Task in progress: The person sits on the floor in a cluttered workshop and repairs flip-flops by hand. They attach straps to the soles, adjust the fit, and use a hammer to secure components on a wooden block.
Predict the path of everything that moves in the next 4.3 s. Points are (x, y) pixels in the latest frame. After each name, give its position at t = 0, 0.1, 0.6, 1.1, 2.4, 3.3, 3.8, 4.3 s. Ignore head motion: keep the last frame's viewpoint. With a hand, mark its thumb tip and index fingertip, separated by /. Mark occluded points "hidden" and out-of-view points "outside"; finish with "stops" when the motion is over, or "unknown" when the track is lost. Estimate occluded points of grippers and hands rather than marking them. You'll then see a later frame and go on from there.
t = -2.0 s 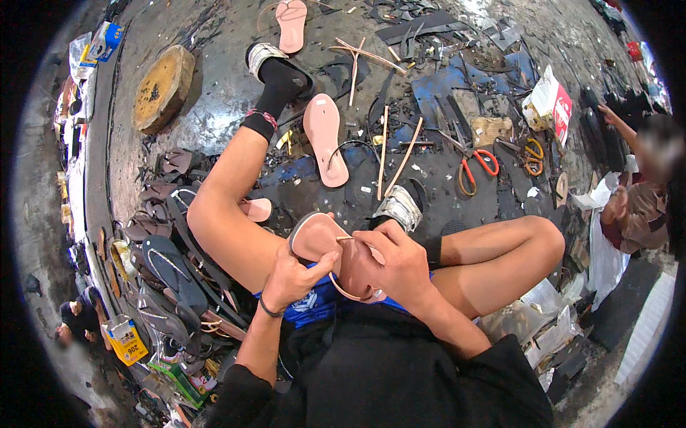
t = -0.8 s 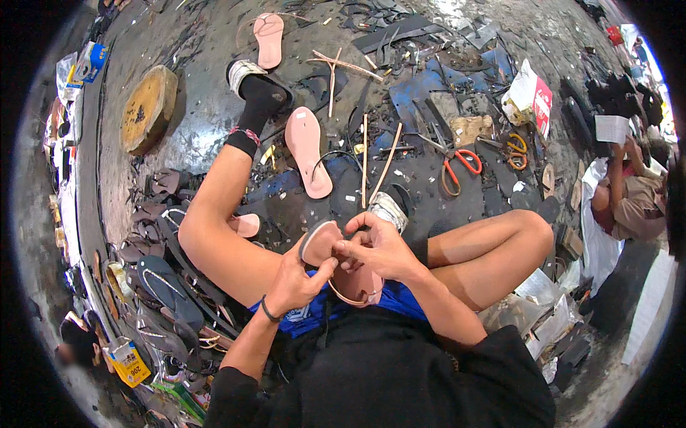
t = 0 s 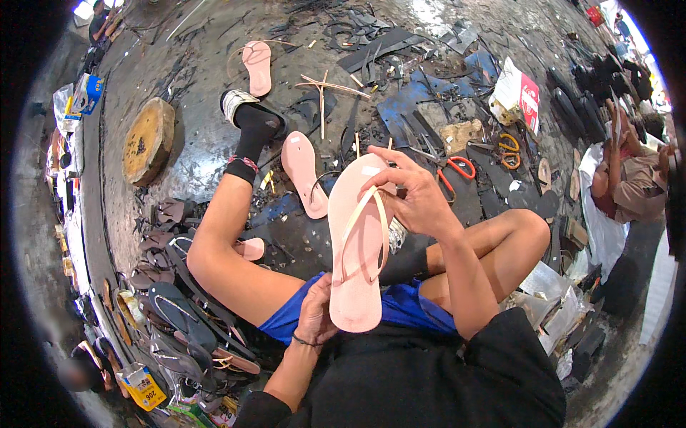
pink flip-flop: (357, 244) (357, 247) (338, 224) (317, 216) (156, 309) stops
pink V-shaped strap: (373, 148) (373, 148) (373, 148) (373, 148) (322, 193) (312, 224) (308, 168) (355, 150)
left hand: (326, 282)/(344, 272) (329, 289)/(347, 272) (340, 245)/(333, 215) (307, 233)/(304, 207) (328, 161)/(324, 149) (291, 184)/(284, 167) (316, 171)/(310, 161) (305, 158)/(283, 146)
right hand: (374, 194)/(366, 188) (371, 197)/(364, 190) (358, 204)/(366, 168) (341, 236)/(332, 229) (331, 185)/(331, 187) (324, 210)/(314, 203) (323, 182)/(322, 168) (349, 166)/(349, 157)

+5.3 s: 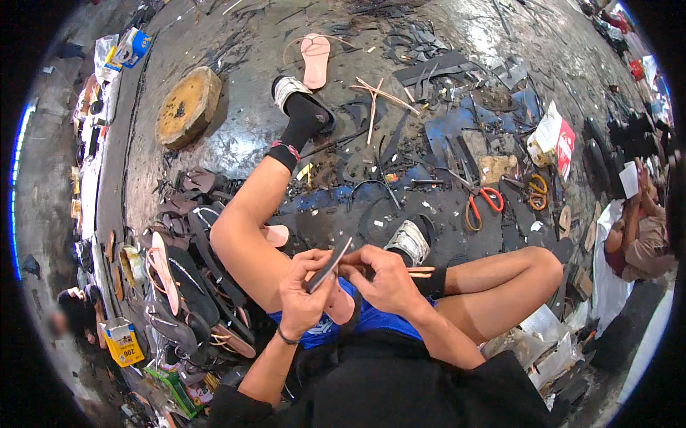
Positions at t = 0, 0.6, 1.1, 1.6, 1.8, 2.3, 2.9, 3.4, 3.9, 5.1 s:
pink flip-flop sole: (333, 280) (343, 284) (372, 268) (353, 225) (318, 205) (337, 187) (339, 188) (360, 224) (340, 274) (370, 234)
pink V-shaped strap: (413, 271) (428, 271) (435, 270) (390, 206) (362, 165) (390, 165) (390, 167) (391, 224) (357, 277) (395, 219)
left hand: (330, 273)/(330, 260) (346, 279)/(348, 262) (371, 284)/(371, 266) (359, 263)/(347, 256) (335, 242)/(327, 221) (352, 243)/(339, 223) (351, 241)/(344, 220) (332, 268)/(326, 243) (329, 264)/(323, 248) (340, 268)/(333, 241)
right hand: (344, 270)/(345, 260) (366, 274)/(361, 264) (386, 274)/(383, 263) (400, 220)/(401, 213) (398, 227)/(399, 220) (371, 235)/(377, 225) (369, 236)/(369, 232) (415, 205)/(409, 193) (373, 275)/(366, 257) (413, 222)/(420, 202)

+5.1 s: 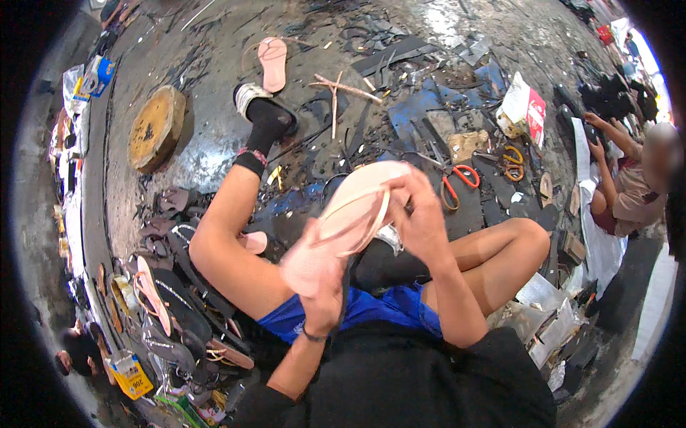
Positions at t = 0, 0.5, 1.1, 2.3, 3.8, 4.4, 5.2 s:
pink flip-flop sole: (341, 227) (369, 244) (310, 209) hidden hidden hidden hidden
pink flip-flop with loose straps: (272, 64) (272, 64) (272, 64) (272, 64) (270, 70) (248, 70) (325, 144)
pink V-shaped strap: (364, 209) (376, 216) (309, 183) hidden hidden hidden hidden
crossed pink straps: (337, 90) (337, 90) (337, 90) (335, 83) (514, 352) hidden hidden
small metal hole punch: (394, 168) (394, 168) (394, 168) hidden hidden hidden (408, 161)
left hand: (318, 266)/(307, 240) (350, 283)/(358, 265) (311, 235)/(304, 208) (221, 188)/(205, 172) (291, 73)/(278, 63) (287, 72)/(270, 75) (388, 175)/(393, 168)
right hand: (383, 208)/(387, 188) (381, 193)/(375, 182) (337, 237)/(323, 234) (351, 108)/(355, 98) (512, 344)/(508, 351) (523, 353)/(520, 358) (511, 252)/(518, 243)

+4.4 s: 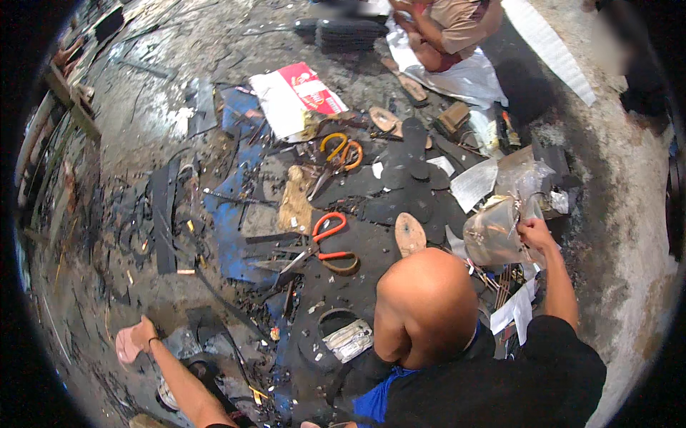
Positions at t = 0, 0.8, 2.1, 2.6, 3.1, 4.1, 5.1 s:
pink flip-flop with loose straps: (129, 343) (231, 336) (115, 328) (95, 372) (72, 308) (97, 353) (96, 362)
round wooden block: outside outside outside (146, 406) (104, 334) stops
wooden club mallet: hidden (70, 191) (70, 191) (70, 191) (70, 191) (70, 191) (88, 276)
small metal hole punch: hidden (281, 271) hidden hidden (134, 408) (116, 351) (108, 359)
left hand: (142, 311)/(140, 327) (286, 292)/(281, 284) outside outside (139, 401)/(136, 399) (114, 338)/(109, 357) (102, 353)/(104, 356)
right hand: (519, 229)/(521, 232) (434, 232)/(430, 220) (139, 348)/(126, 322) (106, 372)/(101, 364) (89, 323)/(77, 301) (90, 209)/(75, 221) (110, 298)/(114, 287)

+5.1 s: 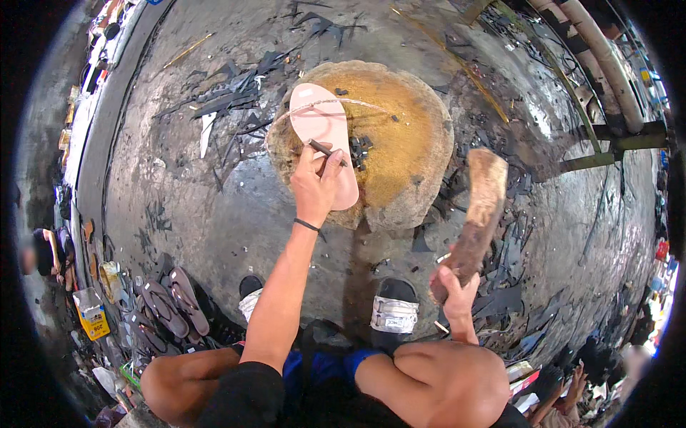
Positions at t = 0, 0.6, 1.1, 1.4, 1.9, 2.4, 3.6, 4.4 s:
pink flip-flop with loose straps: (324, 142) (324, 142) (324, 142) (324, 142) (324, 142) (324, 142) (324, 142) (396, 109)
wooden club mallet: (475, 223) (423, 169) (413, 178) (415, 194) (394, 190) (411, 198) (424, 114) (430, 91)
small metal hole punch: (325, 151) (341, 149) (347, 150) (327, 148) (350, 215) (297, 155) (308, 155) (326, 130)
left hand: (338, 153)/(331, 148) (350, 155)/(341, 150) (348, 167)/(342, 160) (340, 152)/(332, 154) (357, 216)/(359, 207) (308, 155)/(302, 148) (325, 161)/(319, 160) (321, 136)/(312, 121)
right hand: (444, 271)/(450, 257) (400, 258)/(423, 212) (397, 252)/(394, 220) (398, 231)/(393, 215) (380, 219)/(376, 212) (389, 246)/(394, 234) (413, 168)/(424, 162) (384, 183)/(404, 152)

